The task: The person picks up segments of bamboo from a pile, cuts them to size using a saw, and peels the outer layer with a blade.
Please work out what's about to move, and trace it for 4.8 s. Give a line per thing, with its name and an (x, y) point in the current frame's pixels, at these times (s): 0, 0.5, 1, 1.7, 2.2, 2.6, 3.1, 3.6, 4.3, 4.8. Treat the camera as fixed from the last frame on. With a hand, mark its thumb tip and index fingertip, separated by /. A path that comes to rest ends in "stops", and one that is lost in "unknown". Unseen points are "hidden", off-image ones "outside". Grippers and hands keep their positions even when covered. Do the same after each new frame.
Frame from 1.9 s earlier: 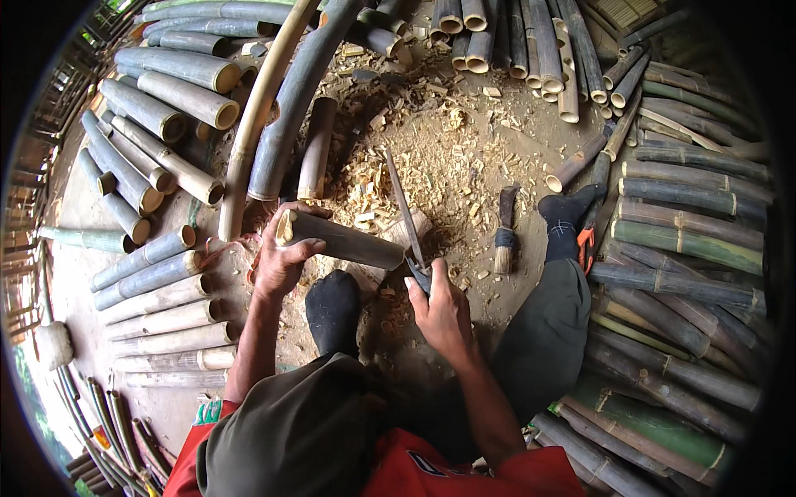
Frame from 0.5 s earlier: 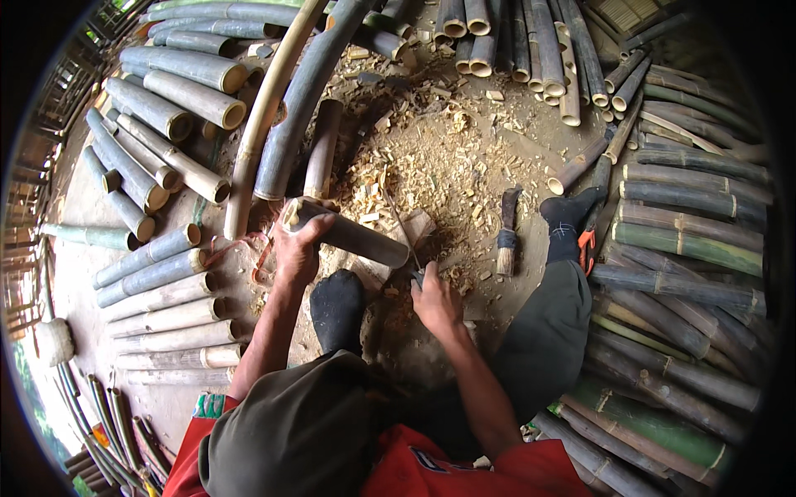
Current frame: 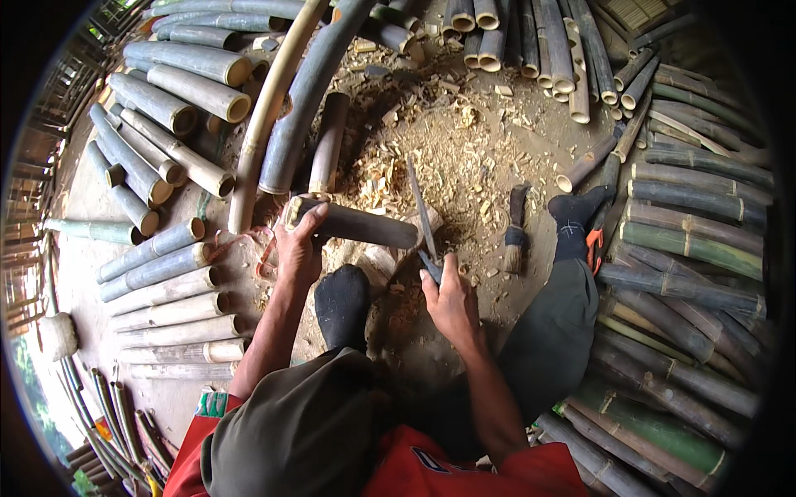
short dark gray bamboo segment: (352, 224) (350, 224) (356, 227) (343, 233) (350, 246) (355, 253) (365, 257) (386, 266) (502, 167) (502, 167)
short brown bamboo segment: (330, 143) (330, 143) (330, 143) (330, 143) (330, 143) (330, 143) (330, 143) (330, 143) (328, 147) (349, 206)
long knife with black wrapped handle: (425, 227) (429, 217) (429, 223) (416, 219) (419, 219) (428, 220) (430, 223) (429, 229) (430, 244) (445, 236)
left hand: (326, 210)/(318, 197) (330, 206)/(321, 196) (341, 220)/(329, 197) (322, 225)/(307, 205) (331, 266)/(322, 224) (328, 290)/(331, 245) (329, 299)/(342, 262) (361, 243)/(345, 217) (309, 174)/(305, 170) (322, 169)/(314, 158)
right hand: (425, 275)/(441, 265) (419, 269)/(440, 259) (418, 272)/(437, 261) (420, 271)/(439, 262) (418, 276)/(437, 265) (422, 276)/(442, 266) (421, 275)/(441, 261) (413, 305)/(433, 256) (427, 292)/(446, 280) (431, 286)/(439, 268)

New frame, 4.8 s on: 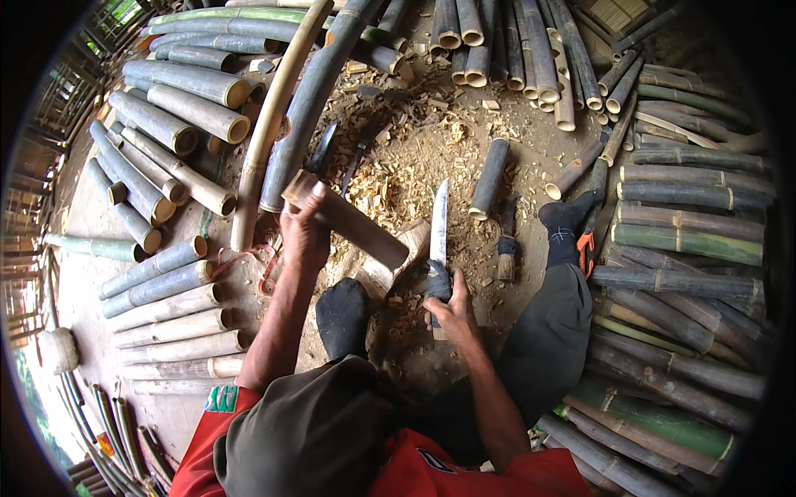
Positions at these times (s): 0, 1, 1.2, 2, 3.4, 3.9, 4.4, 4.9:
short brown bamboo segment: (347, 222) (360, 238) (356, 239) (355, 247) (353, 242) (344, 248) (348, 241) (353, 244)
long knife with black wrapped handle: (439, 248) (418, 266) (409, 238) (413, 239) (427, 222) (415, 229) (435, 224) (429, 241)
left hand: (320, 189)/(312, 178) (330, 215)/(316, 202) (334, 218)/(320, 204) (332, 244)/(327, 214) (334, 248)/(325, 215) (324, 224)/(306, 210) (326, 225)/(312, 206) (336, 238)/(323, 215)
right hand: (428, 297)/(435, 279) (414, 289)/(427, 280) (413, 287)/(428, 275) (418, 292)/(433, 279) (418, 279)/(437, 266) (414, 288)/(430, 273) (423, 281)/(440, 272) (413, 288)/(431, 276)

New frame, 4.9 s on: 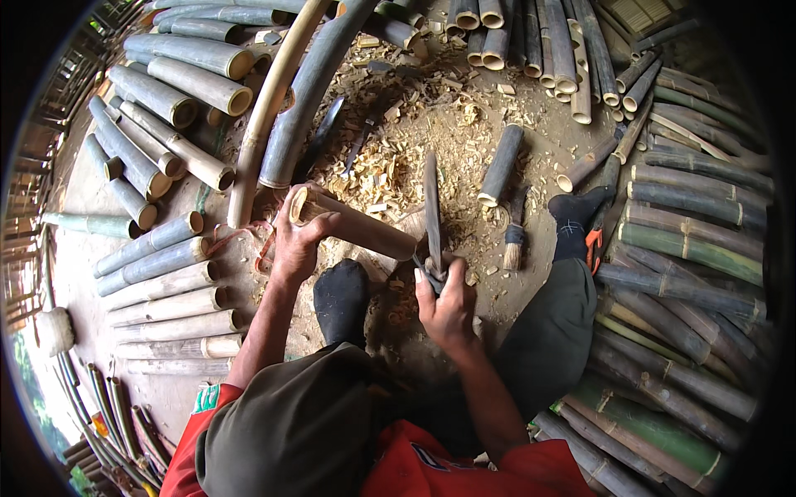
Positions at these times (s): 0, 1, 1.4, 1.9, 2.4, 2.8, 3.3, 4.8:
short brown bamboo segment: (354, 226) (356, 232) (357, 229) (363, 232) (355, 231) (360, 243) (339, 232) (345, 223)
long knife with black wrapped handle: (434, 225) (424, 252) (427, 234) (417, 235) (416, 222) (419, 229) (431, 243) (425, 210)
left hand: (336, 218)/(323, 193) (332, 211)/(315, 193) (338, 223)/(322, 193) (338, 238)/(325, 199) (335, 243)/(321, 210) (334, 274)/(330, 234) (311, 249)/(296, 227) (315, 199)/(305, 191)
right hand: (415, 273)/(434, 262) (418, 278)/(435, 263) (420, 270)/(436, 257) (420, 272)/(436, 262) (421, 271)/(439, 263) (424, 268)/(442, 260) (426, 278)/(427, 285) (420, 269)/(441, 248)

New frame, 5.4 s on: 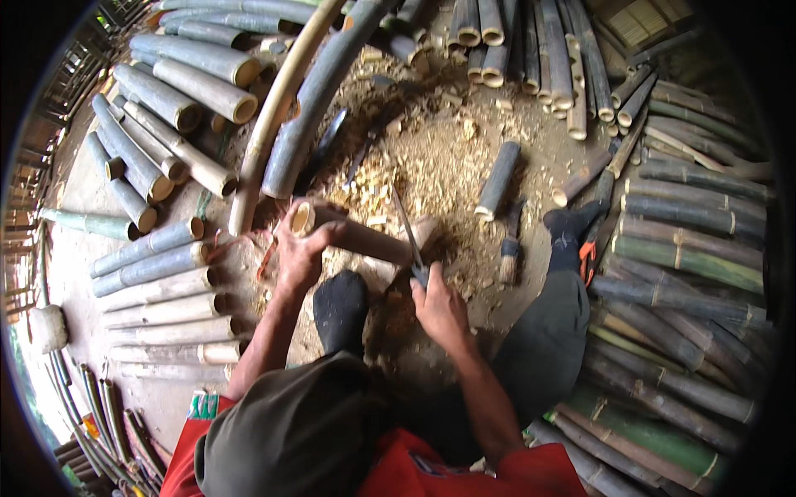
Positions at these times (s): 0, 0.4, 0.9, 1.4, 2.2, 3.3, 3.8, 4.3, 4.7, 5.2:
long knife with black wrapped handle: (410, 239) (414, 243) (410, 238) (409, 232) (447, 213) (412, 234) (412, 229) (434, 208) (426, 216) (443, 215)
left hand: (335, 231)/(324, 210) (337, 231)/(326, 208) (321, 235)/(311, 216) (331, 241)/(318, 216) (347, 243)/(322, 220) (368, 245)/(341, 216) (363, 250)/(337, 220) (360, 249)/(332, 218) (361, 250)/(332, 220) (353, 242)/(322, 217)
right hand: (412, 283)/(428, 276) (417, 278)/(434, 273) (419, 286)/(434, 277) (419, 280)/(434, 272) (422, 285)/(437, 268) (419, 280)/(431, 279) (424, 279)/(438, 270) (427, 279)/(443, 268) (427, 279)/(439, 272) (429, 281)/(447, 273)

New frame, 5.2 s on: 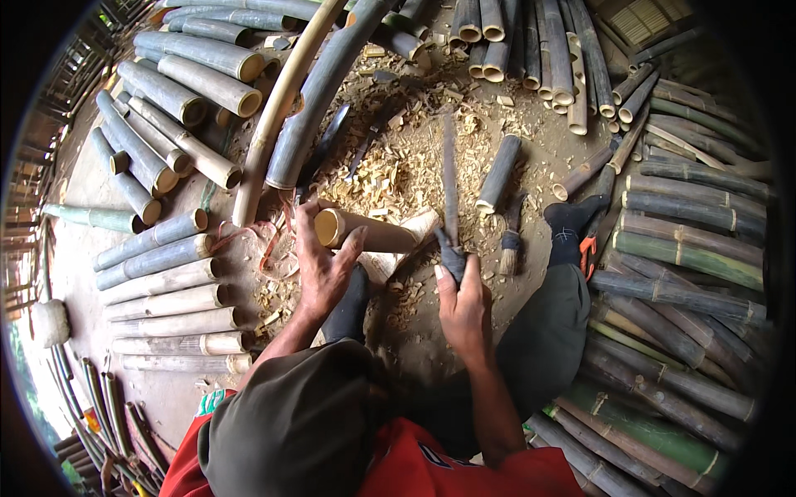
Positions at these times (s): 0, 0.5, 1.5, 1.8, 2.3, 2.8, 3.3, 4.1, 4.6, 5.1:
long knife with black wrapped handle: (450, 209) (446, 208) (448, 204) (422, 222) (433, 201) (448, 198) (450, 230) (429, 226) (417, 230) (419, 231)
left hand: (361, 231)/(332, 206) (364, 232)/(332, 207) (360, 251)/(338, 223) (360, 252)/(338, 223) (364, 255)/(347, 224) (369, 256)/(354, 225) (373, 248)/(349, 219) (361, 241)/(336, 211) (366, 254)/(349, 227) (368, 256)/(351, 228)
right hand: (434, 273)/(452, 266) (422, 272)/(442, 263) (433, 275)/(449, 260) (424, 272)/(438, 261) (426, 261)/(442, 250) (428, 272)/(444, 256) (420, 274)/(437, 270) (424, 274)/(436, 272) (424, 277)/(440, 271) (418, 279)/(436, 275)

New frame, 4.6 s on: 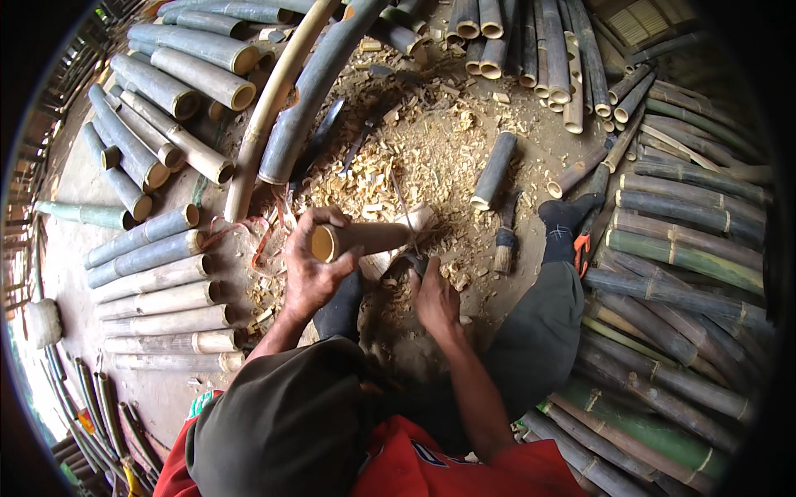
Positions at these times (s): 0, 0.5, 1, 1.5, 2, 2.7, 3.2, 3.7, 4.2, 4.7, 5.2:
long knife with black wrapped handle: (408, 225) (409, 226) (418, 226) (410, 217) (423, 205) (410, 220) (422, 216) (417, 232) (413, 230) (410, 228) (416, 210)
left hand: (357, 250)/(339, 224) (360, 252)/(342, 225) (345, 264)/(334, 236) (347, 266)/(338, 238) (352, 266)/(344, 236) (353, 259)/(343, 229) (353, 255)/(340, 226) (345, 246)/(325, 221) (354, 253)/(342, 226) (354, 252)/(338, 223) (348, 262)/(338, 235)

